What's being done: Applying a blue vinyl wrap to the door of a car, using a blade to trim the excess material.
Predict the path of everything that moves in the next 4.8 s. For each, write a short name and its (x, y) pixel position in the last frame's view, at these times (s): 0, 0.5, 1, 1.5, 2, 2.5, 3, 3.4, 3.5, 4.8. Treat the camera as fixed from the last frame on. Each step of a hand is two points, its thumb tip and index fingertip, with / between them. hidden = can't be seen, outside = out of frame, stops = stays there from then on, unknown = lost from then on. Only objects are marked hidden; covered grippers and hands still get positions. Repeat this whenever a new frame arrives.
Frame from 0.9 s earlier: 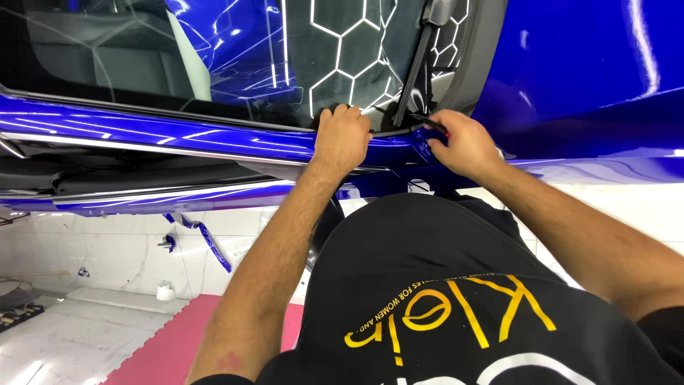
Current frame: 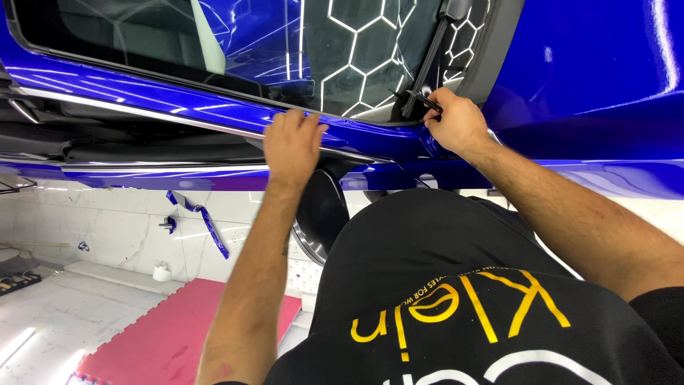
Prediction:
black utility knife: (426, 103) (372, 112) (337, 109) (344, 115) (330, 111) (335, 119) (337, 125) (340, 122) (330, 111) (293, 106)
left hand: (329, 125)/(318, 118) (313, 123)/(316, 110) (296, 124)/(283, 114) (289, 121)/(293, 111) (298, 122)/(296, 113) (310, 123)/(310, 121) (310, 124)/(307, 113) (293, 119)/(292, 110) (293, 119)/(291, 114) (275, 134)/(268, 131)
right hand: (431, 124)/(430, 108) (369, 129)/(367, 119) (343, 126)/(345, 122) (345, 128)/(345, 122) (336, 128)/(336, 121) (338, 129)/(339, 124) (340, 131)/(335, 126) (332, 126)/(330, 120) (322, 119)/(321, 110) (288, 116)/(287, 105)

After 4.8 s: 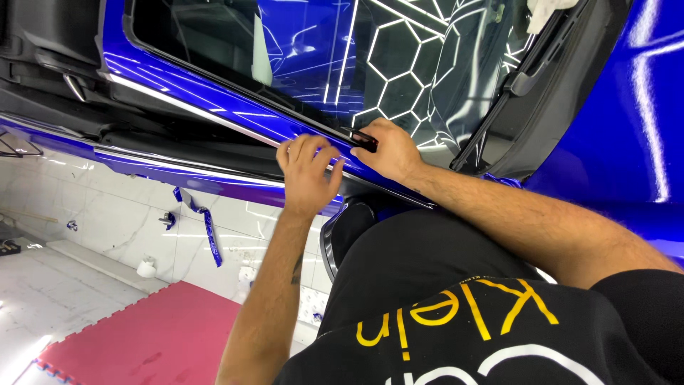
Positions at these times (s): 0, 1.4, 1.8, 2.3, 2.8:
left hand: (343, 161)/(337, 158) (241, 311)/(242, 307) (223, 285)/(224, 282) (209, 223)/(211, 220) (204, 211)/(207, 210)

